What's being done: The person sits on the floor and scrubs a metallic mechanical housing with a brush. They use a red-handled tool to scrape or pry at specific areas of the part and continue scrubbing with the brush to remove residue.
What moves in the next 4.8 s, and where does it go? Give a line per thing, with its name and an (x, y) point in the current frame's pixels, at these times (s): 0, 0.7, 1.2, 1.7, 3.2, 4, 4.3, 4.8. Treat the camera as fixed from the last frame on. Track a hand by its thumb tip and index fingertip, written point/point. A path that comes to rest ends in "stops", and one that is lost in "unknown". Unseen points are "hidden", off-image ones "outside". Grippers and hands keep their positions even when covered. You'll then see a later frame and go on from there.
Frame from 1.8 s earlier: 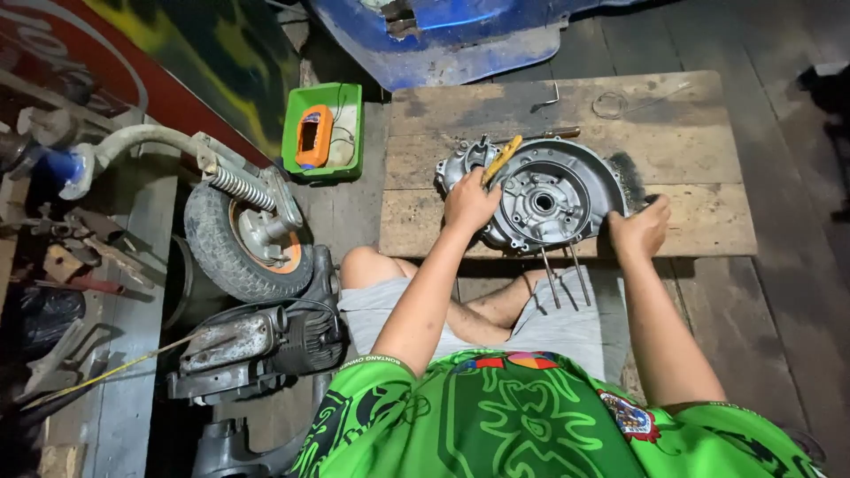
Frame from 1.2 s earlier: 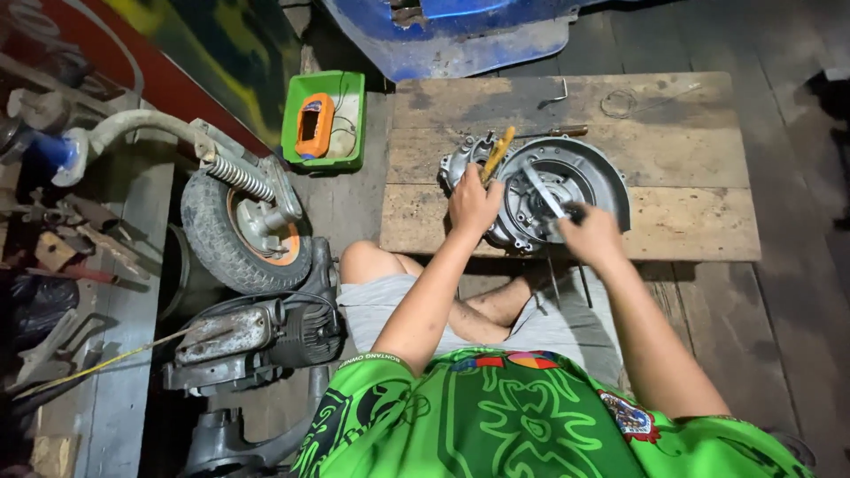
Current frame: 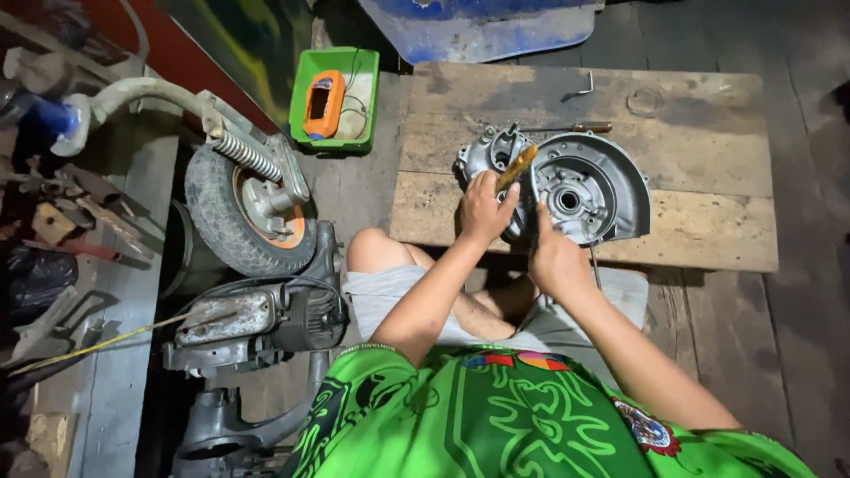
red-handled wire brush: (535, 226) (532, 227) (533, 215) (527, 200) (535, 220) (531, 206) (532, 211) (532, 214)
right hand: (539, 249)/(541, 208) (529, 239)/(540, 203) (532, 229)/(544, 192) (520, 212)/(537, 180) (521, 240)/(548, 202) (516, 217)/(543, 182) (519, 222)/(548, 188) (518, 221)/(547, 188)

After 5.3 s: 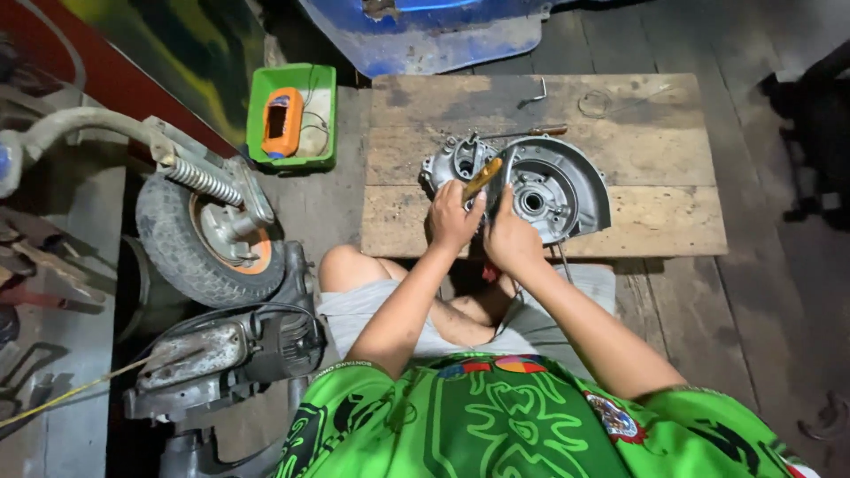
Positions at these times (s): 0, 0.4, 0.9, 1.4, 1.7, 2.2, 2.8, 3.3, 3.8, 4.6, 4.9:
right hand: (486, 222)/(508, 189) (489, 243)/(510, 204) (488, 242)/(510, 202) (486, 238)/(509, 197) (484, 236)/(507, 196) (482, 228)/(507, 192) (486, 245)/(506, 203) (485, 235)/(507, 195) stops

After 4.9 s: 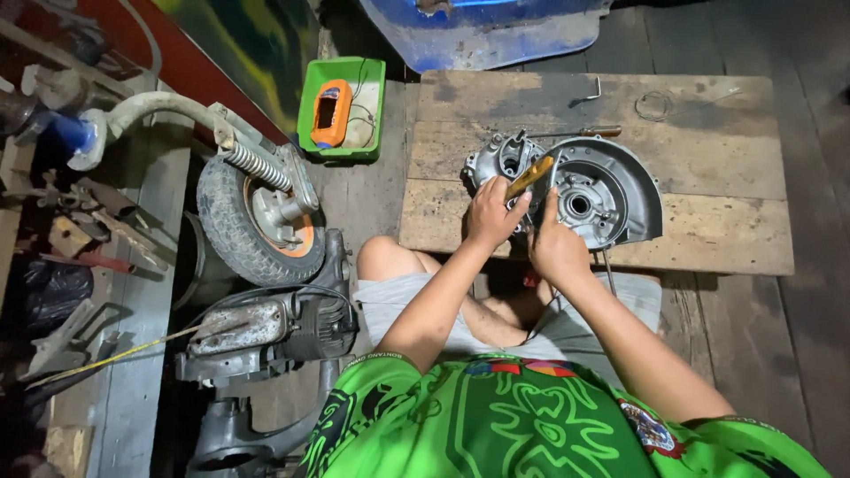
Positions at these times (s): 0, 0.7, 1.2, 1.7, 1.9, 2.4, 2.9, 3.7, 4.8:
red-handled wire brush: (543, 219) (542, 220) (540, 220) (544, 224) (541, 198) (540, 204) (540, 204) (543, 220) (539, 227)
right hand: (529, 234)/(554, 193) (531, 236)/(554, 195) (528, 238)/(554, 197) (532, 244)/(557, 201) (528, 210)/(555, 174) (524, 218)/(551, 182) (525, 220)/(552, 183) (532, 239)/(554, 194) (527, 243)/(551, 204)

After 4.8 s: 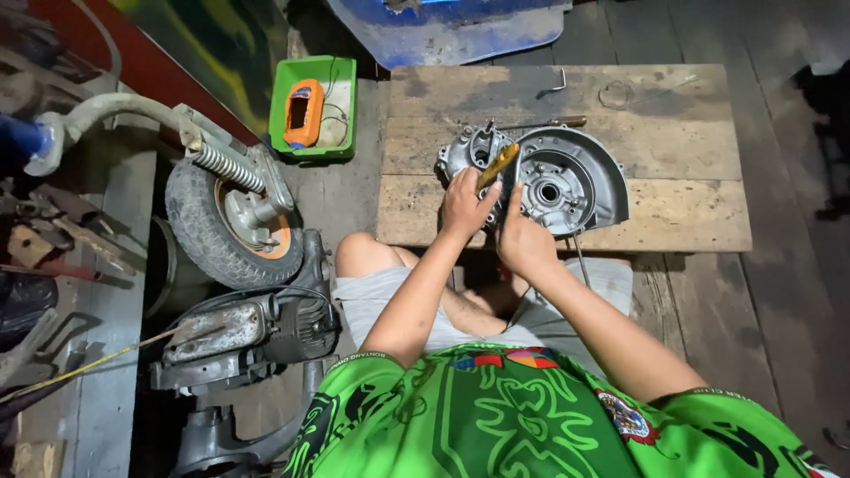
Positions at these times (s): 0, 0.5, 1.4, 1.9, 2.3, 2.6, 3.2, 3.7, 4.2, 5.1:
red-handled wire brush: (510, 212) (511, 210) (513, 202) (509, 200) (509, 205) (508, 206) (510, 201) (507, 197) (506, 188) (507, 190)
right hand: (499, 229)/(521, 190) (500, 228)/(520, 187) (499, 218)/(523, 178) (498, 218)/(520, 177) (497, 225)/(520, 181) (495, 222)/(519, 181) (499, 215)/(521, 176) (496, 213)/(520, 171) (490, 204)/(518, 165) (493, 206)/(519, 166)

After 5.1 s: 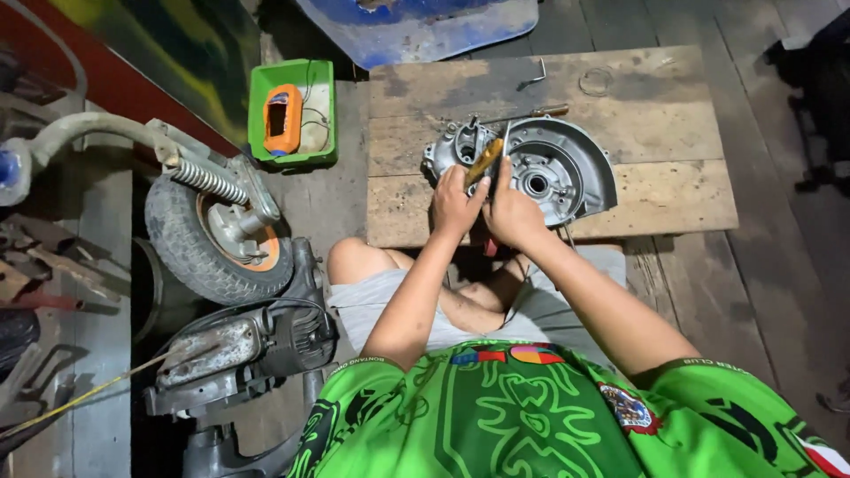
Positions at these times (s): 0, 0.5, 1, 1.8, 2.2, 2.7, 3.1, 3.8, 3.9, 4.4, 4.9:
red-handled wire brush: (498, 186) (499, 191) (497, 206) (498, 192) (497, 185) (501, 185) (610, 171) (629, 177) stops
yellow-handled paintbrush: (481, 163) (484, 164) (485, 165) (484, 163) (483, 160) (483, 163) (483, 161) (552, 165) (552, 155) (560, 167) (557, 157)
left hand: (489, 181)/(470, 180) (489, 184)/(471, 178) (491, 183)/(472, 180) (489, 182)/(470, 178) (489, 181)/(470, 178) (489, 183)/(469, 180) (490, 181)/(469, 184) (534, 182)/(531, 167) (533, 176)/(530, 160) (520, 163)/(511, 147) (518, 165)/(508, 155)
right hand: (484, 203)/(508, 160) (483, 204)/(508, 165) (486, 228)/(508, 183) (485, 210)/(507, 167) (482, 199)/(506, 159) (484, 201)/(508, 159) (594, 166)/(615, 153) (522, 193)/(525, 195) (519, 183)/(526, 182) (524, 164)/(531, 161) (524, 177)/(529, 176)

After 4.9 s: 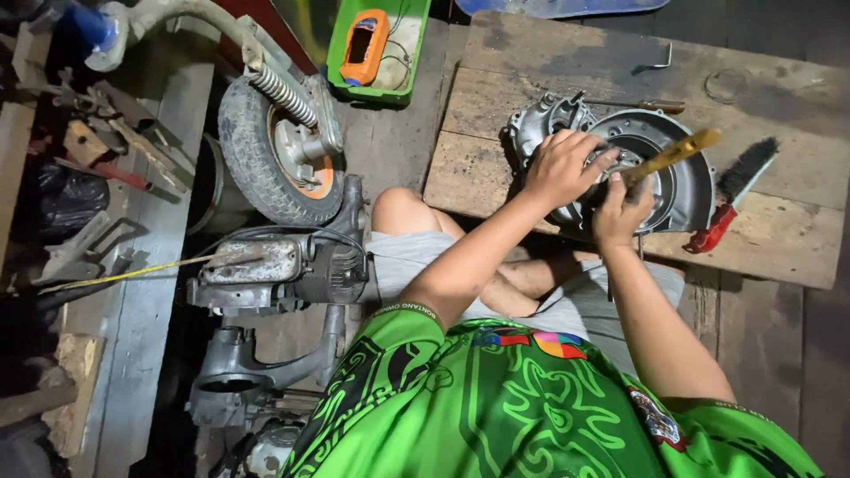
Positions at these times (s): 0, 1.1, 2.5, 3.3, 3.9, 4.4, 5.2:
yellow-handled paintbrush: (661, 159) (640, 162) (643, 172) (640, 188) (656, 177) (654, 174) (672, 155)
right hand: (615, 172)/(621, 172) (603, 173)/(614, 172) (598, 174)/(603, 177) (611, 168)/(619, 164) (616, 174)/(617, 178) (617, 176)/(619, 182) (632, 153)/(632, 148)

